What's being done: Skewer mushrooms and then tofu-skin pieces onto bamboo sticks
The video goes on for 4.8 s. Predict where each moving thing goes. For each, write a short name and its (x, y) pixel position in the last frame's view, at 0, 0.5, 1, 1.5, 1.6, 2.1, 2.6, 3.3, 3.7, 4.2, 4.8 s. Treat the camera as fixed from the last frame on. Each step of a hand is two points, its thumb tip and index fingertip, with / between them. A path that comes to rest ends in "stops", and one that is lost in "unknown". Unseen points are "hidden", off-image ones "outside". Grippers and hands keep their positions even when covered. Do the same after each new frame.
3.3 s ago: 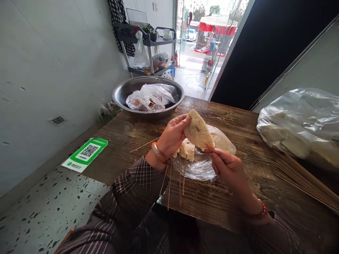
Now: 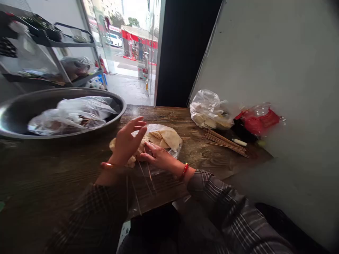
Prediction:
pale tofu-skin piece: hidden hidden hidden hidden hidden hidden hidden hidden hidden (173, 142) (168, 132)
bamboo skewer: hidden hidden hidden hidden (197, 139) (163, 138) hidden hidden hidden hidden (180, 129)
clear plastic bag of tofu skin: (159, 145) (159, 145) (159, 145) (159, 145) (159, 145) (159, 145) (165, 146) (161, 143) (162, 144) (165, 145) (169, 147)
left hand: (150, 129)/(146, 119) (147, 126)/(141, 117) (143, 126)/(140, 120) (143, 128)/(141, 121) (145, 129)/(142, 121) (153, 134)/(153, 127) (159, 145)/(163, 139) (171, 136)/(171, 130) (173, 138)/(174, 135) (176, 141)/(171, 142) (172, 131)/(168, 126)
right hand: (141, 157)/(142, 146) (203, 142)/(201, 140) (216, 145)/(213, 146) (211, 142)/(209, 143) (206, 140)/(206, 140) (167, 145)/(165, 144) (178, 136)/(177, 134) (179, 133)/(176, 133) (180, 133)/(177, 134) (179, 133)/(173, 135) (181, 130)/(175, 133)

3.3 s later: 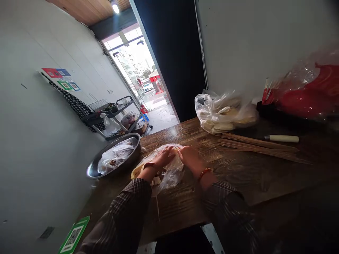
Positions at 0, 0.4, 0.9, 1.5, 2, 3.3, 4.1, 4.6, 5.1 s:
pale tofu-skin piece: hidden hidden (169, 163) (155, 158) (171, 153) (149, 156) (144, 158) (137, 161) (138, 160)
bamboo skewer: hidden hidden hidden (174, 149) (183, 148) (167, 150) (154, 164) (154, 170) (156, 169)
left hand: (173, 155)/(175, 149) (175, 157)/(178, 153) (170, 162)/(166, 165) (152, 159)/(151, 154) (165, 156)/(162, 151) (149, 154)/(149, 153) (143, 158)/(143, 155) (138, 161)/(136, 157) (140, 161)/(138, 157)
right hand: (178, 151)/(179, 150) (178, 151)/(179, 152) (172, 153)/(172, 155) (173, 150)/(172, 153) (172, 144)/(178, 150) (168, 156)/(161, 154) (161, 171)/(155, 168) (162, 176)/(155, 173) (163, 175)/(158, 172)

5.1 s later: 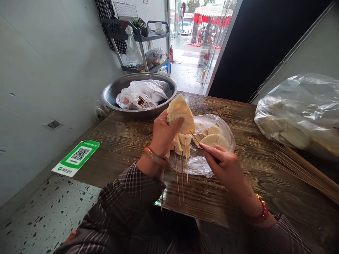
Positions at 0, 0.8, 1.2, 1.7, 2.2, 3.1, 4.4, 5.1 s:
pale tofu-skin piece: (181, 115) (190, 123) (189, 126) (190, 129) (192, 130) (198, 132) (194, 134) (193, 134)
bamboo skewer: (197, 140) (200, 141) (199, 142) (200, 143) (203, 144) (206, 145) (204, 147) (204, 147)
left hand: (186, 119)/(181, 111) (194, 125)/(190, 118) (191, 124)/(190, 121) (191, 127)/(192, 125) (195, 128)/(195, 126) (196, 129)/(193, 128) (191, 126)/(192, 130) (189, 123)/(190, 126)
right hand: (205, 153)/(198, 145) (207, 153)/(199, 144) (206, 152)/(199, 145) (206, 153)/(199, 145) (206, 151)/(204, 147) (207, 148)/(206, 150) stops

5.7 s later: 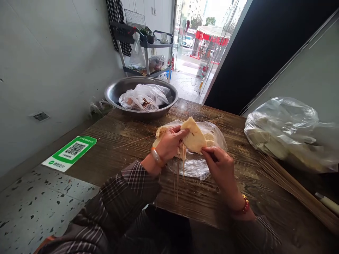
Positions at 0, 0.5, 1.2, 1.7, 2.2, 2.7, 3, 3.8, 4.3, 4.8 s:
pale tofu-skin piece: (193, 135) (195, 136) (194, 137) (194, 138) (196, 136) (186, 128) (188, 131) (195, 129) (180, 146) (181, 140)
bamboo skewer: (202, 149) (203, 149) (202, 150) (202, 150) (202, 150) (196, 145) (196, 146) (205, 143) (192, 156) (189, 152)
clear plastic bag of tofu skin: (201, 150) (201, 150) (201, 150) (201, 150) (201, 150) (201, 150) (201, 150) (201, 150) (196, 147) (196, 144)
left hand: (192, 130)/(192, 130) (195, 132)/(189, 130) (191, 128)/(191, 133) (191, 130)/(190, 135) (198, 131)/(199, 135) (187, 122)/(186, 123) (187, 123)/(189, 125) (176, 130)/(178, 117) (169, 119)/(170, 124) (171, 119)/(172, 124)
right hand: (203, 151)/(202, 152) (204, 151)/(203, 152) (203, 153)/(203, 153) (203, 152)/(201, 154) (202, 151)/(204, 149) (199, 154)/(197, 155) (199, 153)/(197, 154) (209, 152)/(206, 148) (197, 161)/(192, 160) (191, 157)/(190, 155)

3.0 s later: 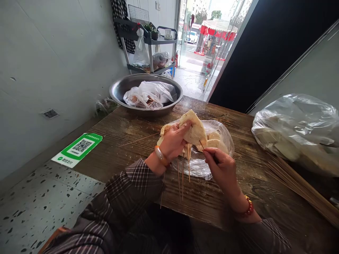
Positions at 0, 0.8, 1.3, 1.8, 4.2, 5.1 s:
pale tofu-skin piece: (193, 129) (201, 127) (185, 145) (187, 139) (175, 143) (181, 139)
bamboo skewer: (202, 145) (211, 142) (197, 155) (195, 151) (185, 161) (193, 153)
clear plastic bag of tofu skin: (207, 148) (207, 148) (201, 146) (200, 144) (200, 150) (192, 146)
left hand: (193, 121)/(195, 123) (181, 129)/(183, 115) (174, 117)/(174, 122) (176, 117)/(177, 122) (177, 158)/(182, 159) (156, 131)/(156, 134)
right hand: (205, 153)/(203, 153) (216, 151)/(212, 147) (203, 160)/(198, 159) (197, 157)/(195, 154) (176, 155)/(181, 156) (189, 156)/(193, 154)

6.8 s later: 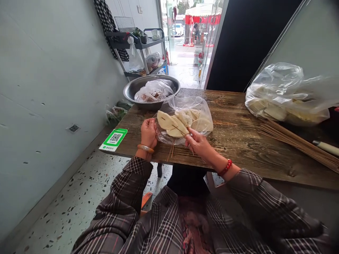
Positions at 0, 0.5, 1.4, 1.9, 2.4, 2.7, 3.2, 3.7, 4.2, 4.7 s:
clear plastic bag of tofu skin: (186, 119) (187, 121) (195, 124) (219, 116) (217, 114) (215, 115) (216, 112) (215, 114) (211, 115) (216, 111)
bunch of skewered tofu skin: (173, 124) (170, 127) (178, 126) (201, 116) (199, 109) (201, 110) (199, 110) (197, 108) (194, 110) (194, 110)
left hand: (155, 117)/(154, 121) (165, 123)/(162, 120) (179, 125)/(172, 115) (201, 116)/(197, 105) (216, 113)/(219, 115) (216, 117)/(215, 121) (213, 120)/(215, 123) (211, 118)/(210, 123) (220, 118)/(221, 118) (222, 117)/(222, 115)
right hand: (184, 136)/(181, 134) (179, 132)/(179, 139) (214, 116)/(215, 111) (245, 101)/(243, 106) (218, 109)/(215, 111) (223, 108)/(220, 105) (222, 109)/(218, 109) (228, 121)/(229, 124) (228, 109)/(225, 107) (238, 102)/(232, 100)

